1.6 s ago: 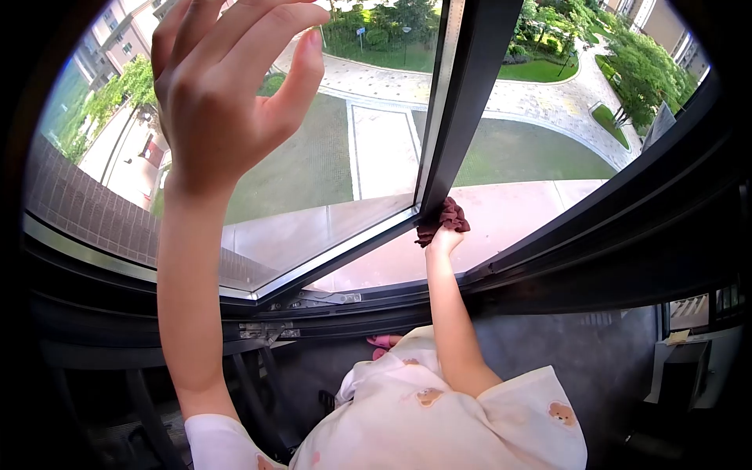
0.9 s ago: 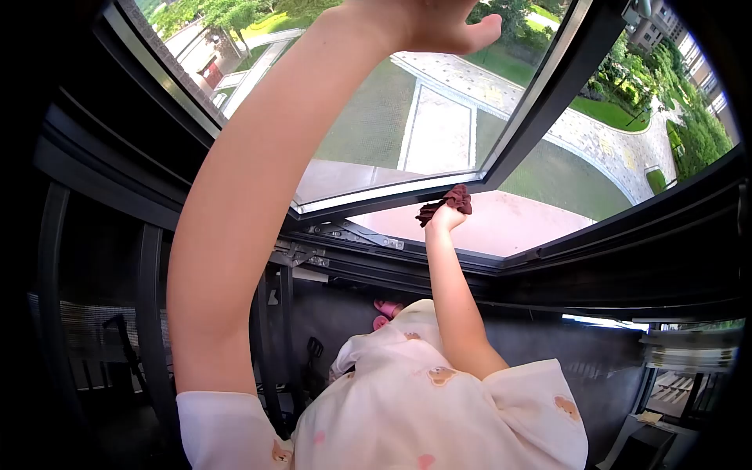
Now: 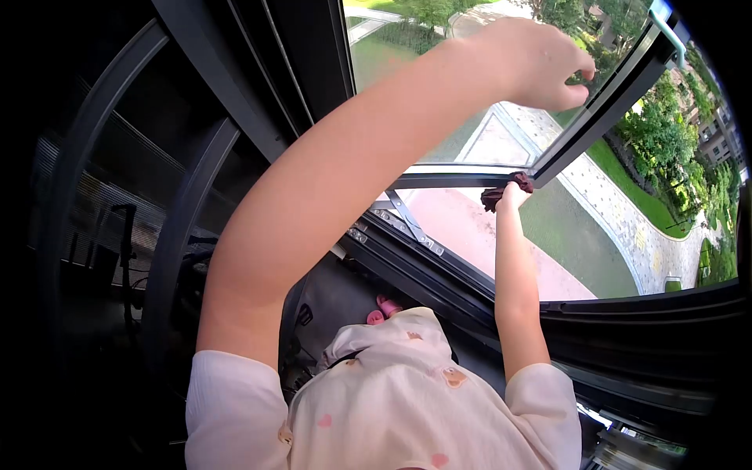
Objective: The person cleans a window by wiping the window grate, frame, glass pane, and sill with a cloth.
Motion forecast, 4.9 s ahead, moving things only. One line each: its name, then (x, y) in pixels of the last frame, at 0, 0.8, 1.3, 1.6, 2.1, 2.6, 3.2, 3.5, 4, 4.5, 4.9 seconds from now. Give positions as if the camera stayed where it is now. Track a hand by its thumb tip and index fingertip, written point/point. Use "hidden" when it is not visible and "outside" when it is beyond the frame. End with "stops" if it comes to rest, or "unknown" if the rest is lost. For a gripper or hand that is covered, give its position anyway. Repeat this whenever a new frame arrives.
dark red cloth: (503, 192) (374, 199) (347, 213) (375, 234) (465, 287) (489, 285) (468, 273) (519, 298) (454, 228) (419, 226) (428, 242)
black-framed glass window sash: (482, 29) (456, 95) stops
left hand: (560, 103)/(563, 86) (330, 373)/(329, 372) (337, 374)/(337, 374) (335, 369)/(334, 368) (339, 337)/(338, 336) (338, 333)/(338, 330) (337, 342)/(336, 340) (340, 347)/(338, 346) (333, 335)/(333, 334) (387, 256)/(383, 242) (410, 248)/(408, 242)
right hand: (513, 178)/(517, 176) (375, 199)/(372, 184) (341, 208)/(340, 203) (375, 234)/(372, 224) (465, 292)/(463, 285) (494, 289)/(494, 280) (472, 274)/(470, 271) (508, 295)/(510, 296) (456, 231)/(450, 222) (430, 198)/(421, 201) (437, 225)/(443, 208)

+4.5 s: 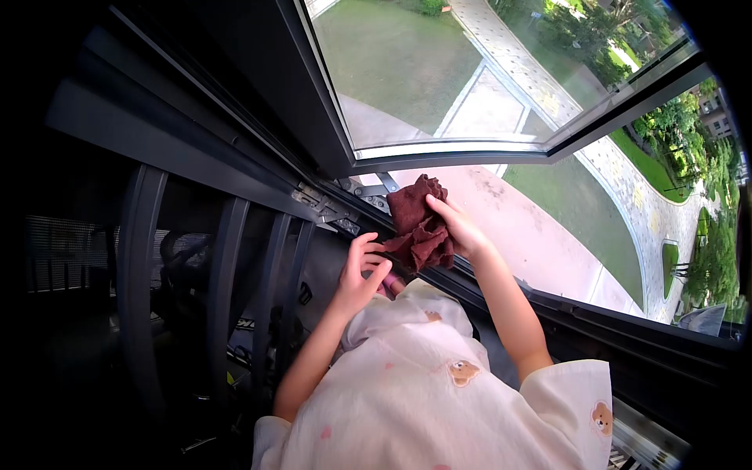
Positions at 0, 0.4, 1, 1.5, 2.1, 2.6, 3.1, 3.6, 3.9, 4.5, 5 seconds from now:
dark red cloth: (419, 224) (430, 243) (449, 253) (410, 191) (372, 182) (375, 182) (364, 183) (363, 182) (368, 180) (375, 185) (386, 189)
left hand: (383, 263)/(378, 245) (410, 252)/(407, 245) (413, 255)/(417, 245) (339, 294)/(342, 287) (331, 315)/(332, 307) (335, 323)/(336, 316) unknown
right hand: (431, 194)/(421, 192) (440, 227)/(446, 199) (448, 238)/(444, 232) (398, 173)/(389, 175) (377, 155)/(369, 158) (374, 158)/(368, 160) (358, 160)/(355, 160) (351, 165)/(350, 163) (350, 169)/(348, 166) (362, 187)/(357, 183) (369, 182)/(363, 185)

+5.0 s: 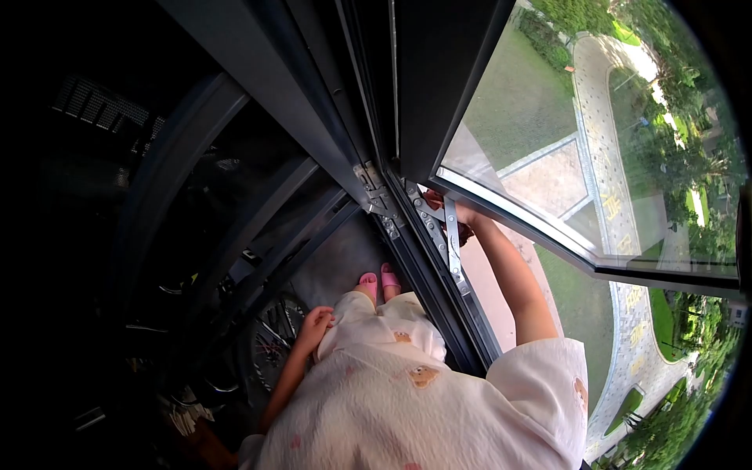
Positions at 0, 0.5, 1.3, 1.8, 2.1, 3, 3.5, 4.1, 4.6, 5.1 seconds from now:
dark red cloth: (444, 214) (461, 248) (481, 279) (491, 300) (499, 320) (517, 364) (515, 362) (523, 301) (482, 268) (455, 285)
left hand: (328, 314)/(332, 311) (327, 315)/(330, 311) (334, 314)/(337, 311) (343, 312)/(346, 311) (345, 310)/(348, 308) (344, 305)/(346, 304) (342, 311)/(345, 309) (359, 297)/(363, 294) (466, 277)/(460, 271) (438, 304)/(450, 283)
right hand: (433, 199)/(425, 197) (437, 228)/(430, 215) (462, 266)/(458, 262) (476, 293)/(475, 290) (488, 318)/(488, 311) (512, 371)/(512, 361) (516, 372)/(517, 365) (531, 280)/(493, 279) (504, 256)/(478, 227) (456, 275)/(457, 245)

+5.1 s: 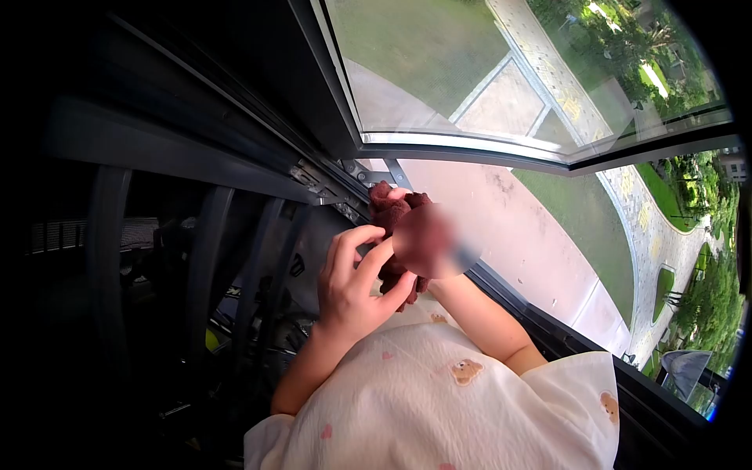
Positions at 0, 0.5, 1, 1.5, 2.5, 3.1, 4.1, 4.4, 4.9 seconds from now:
dark red cloth: (409, 241) (418, 266) (414, 280) (390, 272) (459, 240) (467, 272) (553, 307) (636, 334) hidden
left hand: (401, 267)/(399, 240) (391, 246)/(390, 249) (382, 240)/(384, 235) (374, 263)/(369, 238) (415, 252)/(421, 239) (459, 227)/(484, 229) (545, 310)/(561, 303) (629, 329)/(656, 331) unknown
right hand: (405, 230)/(394, 200) (446, 236)/(427, 210) (413, 261)/(419, 224) (391, 263)/(392, 243) (468, 255)/(466, 232) (497, 257)/(489, 239) (577, 447)/(595, 449) (602, 424)/(615, 455) (602, 413)/(612, 432)

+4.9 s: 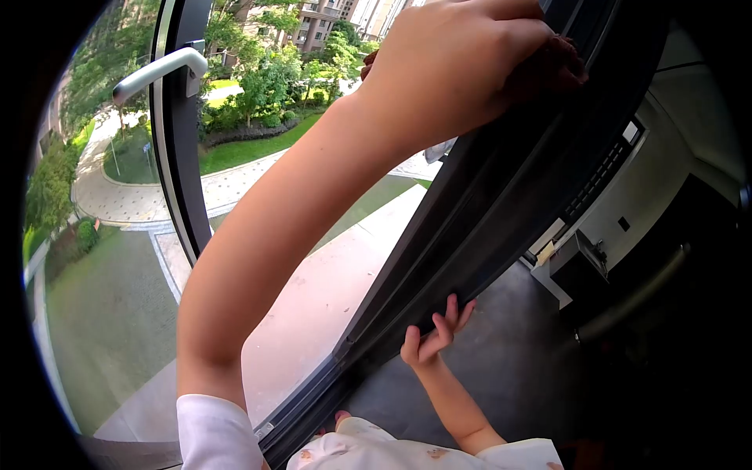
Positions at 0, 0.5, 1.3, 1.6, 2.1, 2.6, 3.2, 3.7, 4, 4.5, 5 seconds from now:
dark red cloth: (541, 70) (420, 258) (339, 349) (318, 341) (350, 349) (351, 350) (350, 338) (327, 316) (325, 361) (335, 347) (329, 353)
left hand: (523, 64)/(543, 41) (399, 250)/(434, 227) (337, 352)/(351, 341) (312, 345)/(321, 332) (344, 356)/(348, 336) (351, 359)/(348, 346) (354, 338)/(347, 332) (333, 314)/(322, 301) (327, 364)/(328, 350) (349, 355)/(356, 342) (344, 362)/(349, 351)
right hand: (412, 327)/(434, 314) (415, 322)/(440, 306) (418, 316)/(443, 301) (418, 316)/(443, 301) (420, 314)/(442, 300) (420, 314)/(443, 301) (424, 307)/(448, 293) stops

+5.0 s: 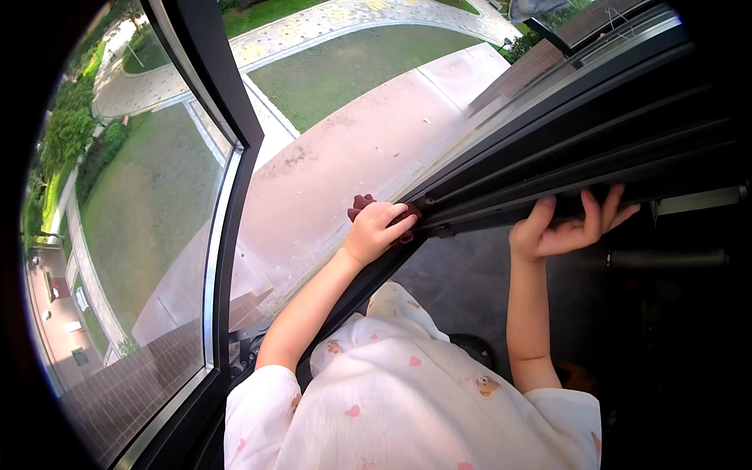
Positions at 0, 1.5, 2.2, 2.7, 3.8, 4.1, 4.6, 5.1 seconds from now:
dark red cloth: (385, 217) (353, 210) (381, 207) (345, 218) (353, 219) (359, 244) (317, 286) (303, 297)
left hand: (402, 230)/(412, 218) (391, 227)/(397, 219) (392, 219)/(409, 204) (389, 227)/(390, 226) (384, 229)/(393, 221) (349, 250)/(367, 243) (311, 290)/(323, 286) (300, 294)/(318, 283)

